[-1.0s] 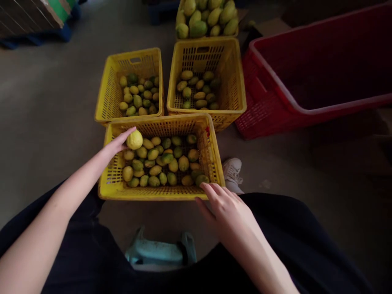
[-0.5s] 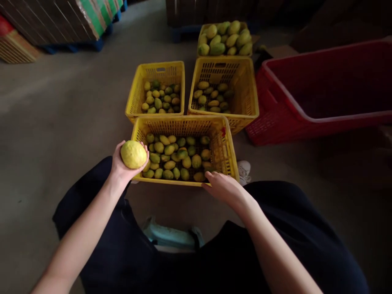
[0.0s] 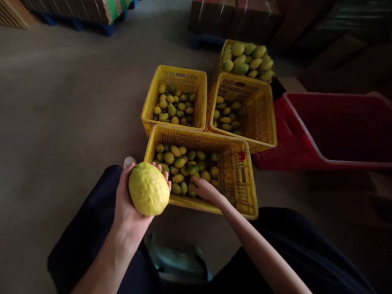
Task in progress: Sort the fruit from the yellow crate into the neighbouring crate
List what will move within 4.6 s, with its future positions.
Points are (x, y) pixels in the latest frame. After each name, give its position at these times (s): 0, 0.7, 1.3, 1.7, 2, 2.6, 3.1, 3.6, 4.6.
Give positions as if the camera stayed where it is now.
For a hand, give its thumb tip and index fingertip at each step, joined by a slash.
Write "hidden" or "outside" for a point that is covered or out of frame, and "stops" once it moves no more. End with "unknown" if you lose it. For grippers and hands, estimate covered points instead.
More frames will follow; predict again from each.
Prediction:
large ridged yellow lemon: (149, 189) (126, 180) (167, 188) (178, 208) (177, 194) (210, 188) (212, 236) (183, 189) (183, 173)
small blemished green lemon: hidden hidden (211, 207) (230, 248) (254, 247) (244, 192) (261, 250) (207, 195) (220, 190)
left hand: (135, 164)/(147, 162) (109, 163)/(118, 158) (157, 172)/(163, 172) (166, 194)/(178, 190) (167, 181)/(193, 184) (205, 169)/(212, 170) (207, 223)/(221, 213) (174, 175)/(182, 177) (176, 163)/(191, 161)
right hand: (190, 186)/(190, 183) (174, 175)/(171, 170) (207, 209)/(211, 200) (228, 266)/(228, 231) (281, 251)/(245, 229) (273, 176)/(233, 175) (285, 242)/(241, 225) (210, 180)/(205, 182) (226, 176)/(221, 178)

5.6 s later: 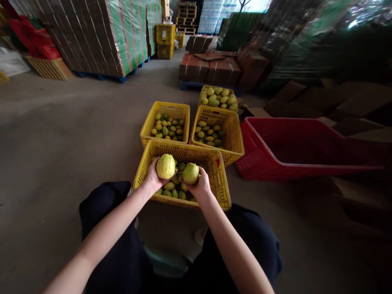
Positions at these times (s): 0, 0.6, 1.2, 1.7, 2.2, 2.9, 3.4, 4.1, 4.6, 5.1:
large ridged yellow lemon: (165, 167) (164, 167) (165, 171) (167, 171) (160, 183) (178, 175) (173, 178) (173, 178) (178, 179) (176, 175)
small blemished green lemon: (190, 174) (190, 174) (189, 173) (185, 168) (171, 167) (159, 167) (158, 171) (159, 172) (163, 175) (158, 171)
left hand: (160, 159)/(168, 158) (159, 159)/(167, 158) (161, 161)/(168, 160) (159, 159)/(173, 158) (162, 161)/(171, 158) (151, 155)/(162, 160) (154, 160)/(164, 166) (155, 158)/(163, 164) (163, 164)/(166, 169) (159, 160)/(163, 161)
right hand: (195, 166)/(192, 166) (194, 167)/(191, 167) (193, 168)/(188, 168) (188, 163)/(186, 159) (151, 194)/(162, 169) (169, 180)/(183, 165) (166, 183)/(173, 168) (165, 182)/(174, 168) (179, 167)/(174, 173) (179, 164)/(171, 168)

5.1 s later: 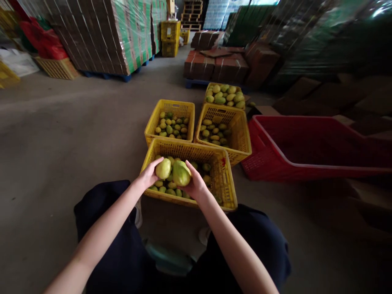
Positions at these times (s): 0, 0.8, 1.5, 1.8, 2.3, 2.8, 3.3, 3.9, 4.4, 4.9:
large ridged yellow lemon: (181, 173) (187, 173) (190, 170) (193, 169) (193, 170) (197, 173) (204, 185) (208, 189) (210, 189) (208, 186)
small blemished green lemon: (163, 169) (155, 164) (159, 164) (159, 166) (161, 166) (165, 168) (164, 174) (165, 176) (166, 182) (171, 159)
left hand: (163, 158)/(168, 159) (150, 154)/(153, 154) (155, 156)/(160, 157) (156, 158)/(159, 158) (157, 158)/(164, 156) (162, 157)/(170, 160) (161, 162)/(167, 163) (162, 165)/(167, 166) (165, 177)/(173, 181) (177, 169)/(178, 176)
right hand: (184, 162)/(176, 166) (192, 165)/(187, 164) (196, 164)/(189, 162) (199, 160)/(194, 160) (197, 160)/(194, 160) (200, 166)/(194, 163) (208, 174)/(200, 173) (214, 177)/(209, 177) (216, 177)/(210, 177) (213, 176)/(207, 176)

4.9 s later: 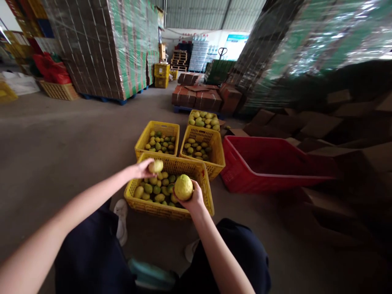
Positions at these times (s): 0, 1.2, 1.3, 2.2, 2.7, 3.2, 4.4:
large ridged yellow lemon: (184, 188) (188, 186) (204, 152) hidden hidden hidden hidden
left hand: (160, 175)/(161, 182) (145, 202)/(146, 198) (143, 203)/(144, 200) (143, 208)/(142, 202) (154, 203)/(150, 205) (163, 202)/(163, 193) unknown
right hand: (188, 180)/(183, 179) (192, 179)/(186, 179) (209, 156)/(203, 154) (186, 205)/(186, 198) (185, 213)/(185, 208) (188, 197)/(187, 193) (187, 184)/(184, 171)

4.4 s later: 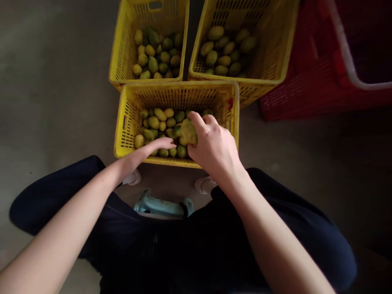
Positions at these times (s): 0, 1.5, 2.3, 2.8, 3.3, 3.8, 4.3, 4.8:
large bumpy yellow lemon: (189, 131) hidden (155, 179) (172, 131) (153, 147) (165, 123) (159, 142) (159, 137)
small yellow-green lemon: hidden (155, 148) (132, 130) (135, 134) (117, 128) (120, 123) (107, 137) (135, 132)

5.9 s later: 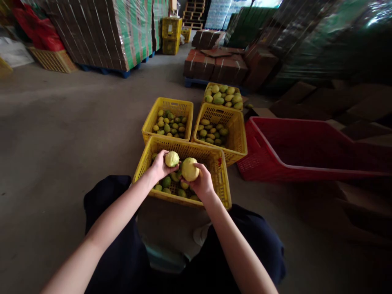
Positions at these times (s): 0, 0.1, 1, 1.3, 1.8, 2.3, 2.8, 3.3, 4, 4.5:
large bumpy yellow lemon: (190, 169) (192, 168) (195, 165) (189, 173) (187, 177) (193, 167) (192, 166) (196, 168) (196, 167) (197, 172)
small yellow-green lemon: (172, 159) (174, 160) (172, 159) (174, 165) (173, 169) (175, 164) (171, 160) (168, 161) stops
left hand: (169, 152)/(177, 152) (172, 152)/(179, 154) (170, 145)/(178, 152) (172, 152)/(182, 162) (172, 153)/(184, 164) (172, 155)/(177, 157) (168, 151)/(170, 150) (163, 151)/(167, 151) (164, 153)/(167, 154) (166, 154)/(171, 152)
right hand: (192, 162)/(187, 164) (195, 161)/(187, 163) (181, 169)/(194, 158) (176, 175)/(188, 161) (176, 180)/(185, 166) (190, 161)/(192, 161) (196, 160)/(192, 160) (199, 159)/(195, 161) (206, 157)/(198, 159) (209, 157)/(197, 162)

